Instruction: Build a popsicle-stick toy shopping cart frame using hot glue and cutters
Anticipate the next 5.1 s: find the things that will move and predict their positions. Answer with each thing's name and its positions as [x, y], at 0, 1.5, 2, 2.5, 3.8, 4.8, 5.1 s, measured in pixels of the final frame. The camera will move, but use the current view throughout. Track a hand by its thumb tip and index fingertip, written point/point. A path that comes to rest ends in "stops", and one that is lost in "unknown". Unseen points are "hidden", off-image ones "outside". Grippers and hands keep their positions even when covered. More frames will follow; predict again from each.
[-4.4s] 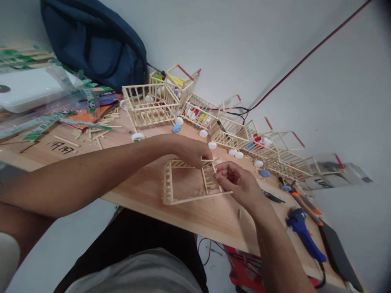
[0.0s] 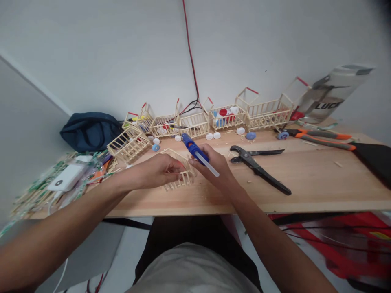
unfinished wooden stick cart frame: [178, 171] [172, 171] [171, 171] [170, 170] [168, 171] [167, 171] [165, 170]
blue hot glue gun: [195, 150] [224, 175] [221, 175] [219, 175] [219, 175] [209, 171] [230, 175]
left hand: [182, 178]/[178, 184] [176, 176]/[177, 177] [176, 176]/[177, 176] [175, 177]/[176, 177] [172, 176]/[174, 176] [171, 174]/[172, 175] [169, 172]/[169, 170]
right hand: [192, 160]/[196, 157] [235, 173]/[220, 196] unknown

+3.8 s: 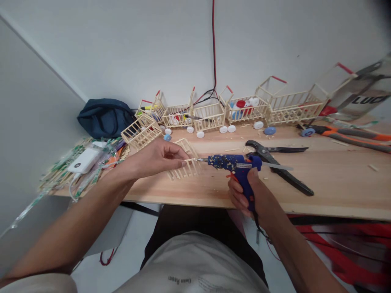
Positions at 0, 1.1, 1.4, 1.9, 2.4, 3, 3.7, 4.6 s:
blue hot glue gun: [240, 168] [236, 161] [254, 168] [242, 170] stops
left hand: [188, 166]/[188, 166] [186, 163]/[187, 164] [184, 161]/[184, 160] [183, 160]/[183, 158] stops
right hand: [254, 167]/[239, 192] [246, 161]/[236, 189] [267, 170]/[249, 197] [254, 171]/[242, 196] [249, 172]/[242, 197] stops

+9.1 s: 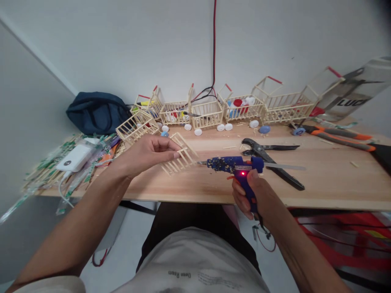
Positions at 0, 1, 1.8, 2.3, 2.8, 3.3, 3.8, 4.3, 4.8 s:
blue hot glue gun: hidden [244, 167] [242, 165] [239, 166] [241, 165] [242, 166] [240, 158] [233, 157] [234, 156]

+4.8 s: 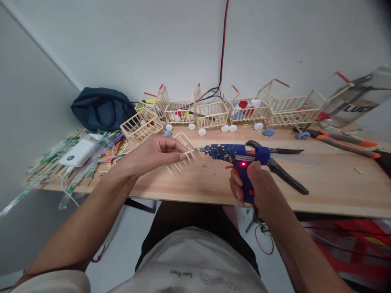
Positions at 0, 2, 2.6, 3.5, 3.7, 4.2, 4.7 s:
unfinished wooden stick cart frame: [182, 155] [185, 157] [178, 160] [182, 142] [183, 140] [183, 142] [182, 144]
blue hot glue gun: [241, 157] [340, 173] stops
left hand: [189, 158]/[188, 156] [190, 166]/[193, 167] [180, 162]/[185, 162] [185, 137]/[185, 140] stops
right hand: [250, 160]/[239, 188] [359, 174]/[357, 155] [200, 147]/[182, 141] [198, 131]/[193, 131] [199, 130]/[194, 131] [199, 135]/[195, 134] [198, 136]/[194, 135]

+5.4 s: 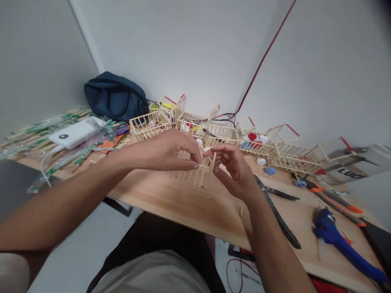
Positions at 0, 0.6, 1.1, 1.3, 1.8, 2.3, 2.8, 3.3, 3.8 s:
unfinished wooden stick cart frame: [193, 169] [192, 170] [191, 171] [192, 171] [197, 165] [203, 166] [211, 171] [204, 168] [202, 170]
left hand: [198, 166]/[202, 171] [196, 164]/[198, 168] [196, 164]/[200, 168] [197, 163]/[201, 167] [202, 160]/[202, 164] [212, 157]/[206, 162] [218, 154]/[216, 163] [218, 172]/[224, 170] [212, 154]/[214, 156]
right hand: [214, 167]/[215, 152] [210, 168]/[210, 154] [210, 168]/[210, 157] [210, 168]/[209, 158] [216, 163]/[211, 153] [230, 164]/[225, 164] [226, 170]/[220, 170] [231, 162]/[224, 168] [218, 165]/[223, 167]

